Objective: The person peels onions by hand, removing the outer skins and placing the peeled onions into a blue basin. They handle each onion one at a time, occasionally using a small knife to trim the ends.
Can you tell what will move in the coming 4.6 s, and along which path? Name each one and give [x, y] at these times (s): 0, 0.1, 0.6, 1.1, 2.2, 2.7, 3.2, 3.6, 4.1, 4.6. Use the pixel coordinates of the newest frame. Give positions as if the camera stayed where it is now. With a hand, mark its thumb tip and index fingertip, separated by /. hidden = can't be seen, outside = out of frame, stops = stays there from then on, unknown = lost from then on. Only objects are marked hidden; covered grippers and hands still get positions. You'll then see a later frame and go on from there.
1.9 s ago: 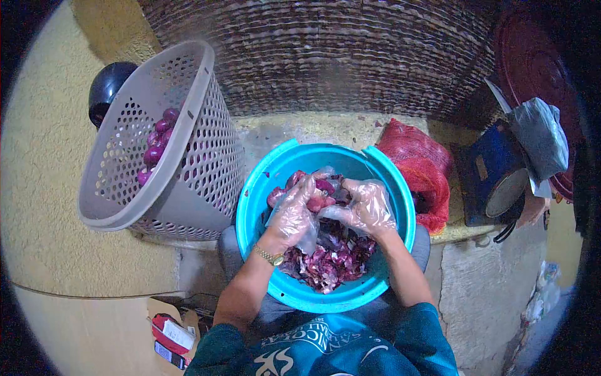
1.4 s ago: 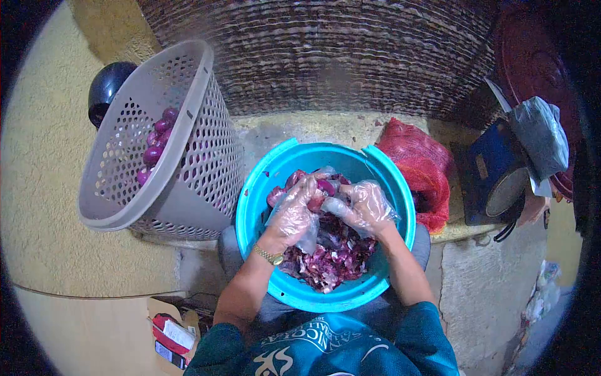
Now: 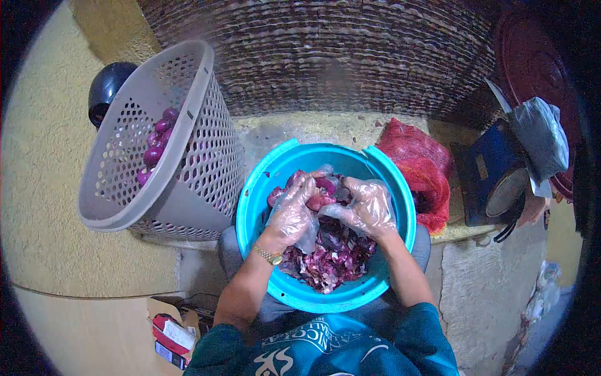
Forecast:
red onion: [321, 194] [321, 194] [324, 194] [322, 205] [310, 187] [308, 183] [311, 177] [293, 175] [306, 193] [311, 204]
left hand: [309, 179]/[325, 173] [310, 180]/[325, 173] [314, 188]/[325, 172] [313, 187]/[330, 181] [326, 203]/[314, 168] [319, 194]/[306, 166] [309, 181]/[306, 159] [274, 166]/[293, 160] [284, 172]/[304, 175] [296, 189]/[307, 179]
right hand: [322, 212]/[346, 196] [322, 209]/[345, 197] [330, 204]/[342, 203] [332, 205]/[348, 207] [333, 197]/[347, 193] [335, 192]/[333, 183] [330, 194]/[332, 191] [339, 202]/[344, 189] [336, 189]/[348, 181] [332, 194]/[346, 180]

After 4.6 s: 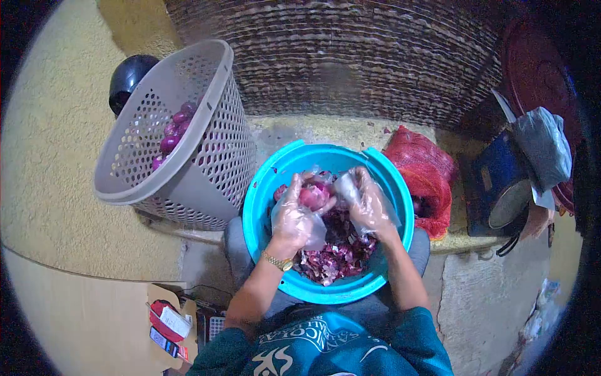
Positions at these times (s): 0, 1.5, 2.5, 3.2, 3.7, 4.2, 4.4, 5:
small knife with red handle: hidden [339, 190] [335, 193] [336, 194] [335, 197] [340, 214] [340, 210] [339, 195]
left hand: [301, 180]/[313, 173] [307, 172]/[327, 175] [306, 176]/[325, 178] [307, 175]/[326, 180] [308, 178]/[321, 179] [293, 170]/[310, 171] [293, 168]/[314, 170] [298, 171]/[326, 179]
right hand: [335, 188]/[349, 176] [321, 208]/[338, 187] [323, 205]/[340, 201] [323, 206]/[339, 197] [324, 208]/[341, 208] [326, 230]/[336, 219] [327, 222]/[340, 207] [328, 214]/[349, 195]

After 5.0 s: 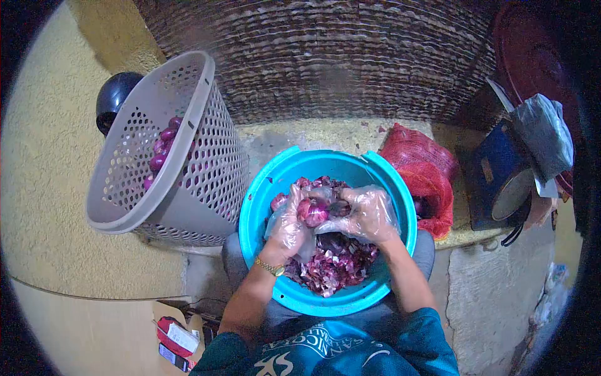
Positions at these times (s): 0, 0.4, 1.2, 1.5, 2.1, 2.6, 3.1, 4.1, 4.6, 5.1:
small knife with red handle: [335, 207] [334, 209] [332, 219] [333, 230] [332, 211] [331, 214] [333, 218] [329, 227] [334, 212] [332, 215]
left hand: [289, 186]/[321, 190] [291, 186]/[322, 195] [291, 186]/[318, 196] [280, 184]/[305, 183] [297, 188]/[323, 195] [298, 189]/[321, 194] [289, 187]/[314, 191] [283, 185]/[305, 188] [296, 188]/[320, 189] [297, 188]/[315, 189]
right hand: [324, 228]/[345, 205] [319, 230]/[341, 207] [320, 231]/[336, 220] [323, 250]/[337, 233] [317, 236]/[337, 209] [318, 229]/[334, 215] [317, 239]/[338, 217] [320, 244]/[334, 226] [318, 238]/[341, 212] [316, 232]/[338, 215]

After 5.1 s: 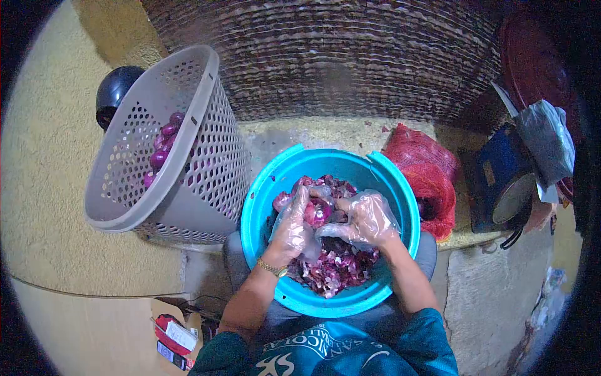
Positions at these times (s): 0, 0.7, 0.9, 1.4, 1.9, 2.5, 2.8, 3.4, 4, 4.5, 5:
red onion: [316, 212] [315, 210] [316, 210] [316, 208] [309, 207] [313, 201] stops
left hand: [302, 188]/[320, 188] [298, 188]/[317, 185] [300, 189]/[320, 187] [303, 186]/[317, 187] [291, 186]/[309, 186] [295, 185]/[309, 181] [297, 185]/[318, 184] stops
right hand: [321, 233]/[343, 216] [322, 233]/[344, 210] [321, 233]/[345, 210] [322, 228]/[341, 214] [324, 237]/[342, 226] [326, 236]/[347, 212] [326, 229]/[350, 213] [326, 230]/[348, 210] [328, 231]/[341, 202] [330, 230]/[339, 198] [329, 230]/[343, 202]

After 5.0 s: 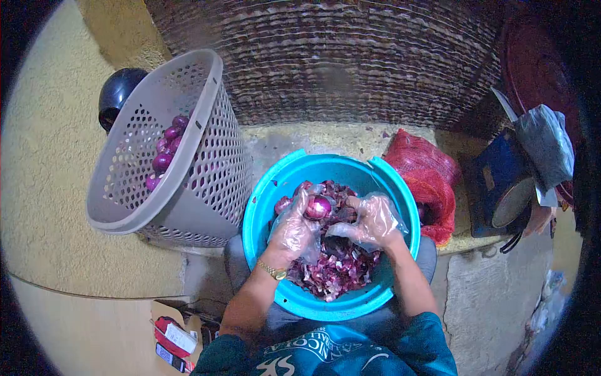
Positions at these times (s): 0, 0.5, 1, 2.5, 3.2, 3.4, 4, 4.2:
small knife with red handle: [346, 214] [348, 205] [342, 211] [341, 210] [343, 211] [343, 211] [340, 223] [340, 226]
left hand: [298, 189]/[320, 186] [301, 191]/[321, 187] [306, 194]/[327, 191] [314, 203]/[324, 191] [314, 201]/[323, 192] [316, 201]/[324, 191] [306, 197]/[318, 189] [297, 190]/[320, 186]
right hand: [330, 234]/[344, 206] [332, 229]/[344, 198] [323, 234]/[345, 210] [322, 232]/[347, 210] [325, 230]/[352, 213] [325, 231]/[353, 214] [327, 239]/[345, 224] [329, 241]/[345, 224]

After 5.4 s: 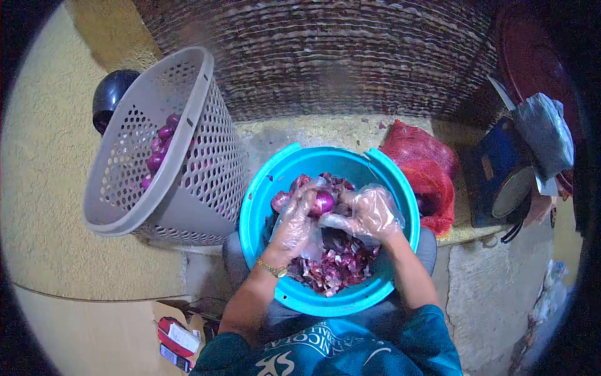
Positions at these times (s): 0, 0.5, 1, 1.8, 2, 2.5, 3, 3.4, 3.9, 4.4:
red onion: [321, 202] [310, 200] [324, 204] [325, 207] [325, 206] [321, 210] [307, 203] [316, 207] [321, 209] [327, 202]
small knife with red handle: [342, 208] [335, 220] [346, 200] [345, 205] [345, 207] [337, 221] [341, 213] [342, 203] stops
left hand: [306, 192]/[320, 182] [293, 183]/[311, 179] [309, 191]/[327, 185] [312, 192]/[331, 188] [310, 193]/[329, 188] [312, 195]/[321, 190] [282, 182]/[309, 182] [296, 183]/[324, 183] [306, 189]/[331, 186] [311, 193]/[325, 186]
right hand: [326, 222]/[345, 208] [326, 239]/[343, 220] [326, 222]/[355, 204] [327, 227]/[352, 208] [327, 224]/[350, 209] [325, 237]/[346, 220] [327, 235]/[344, 215] [327, 226]/[354, 205] [327, 226]/[351, 208] [325, 217]/[347, 208]

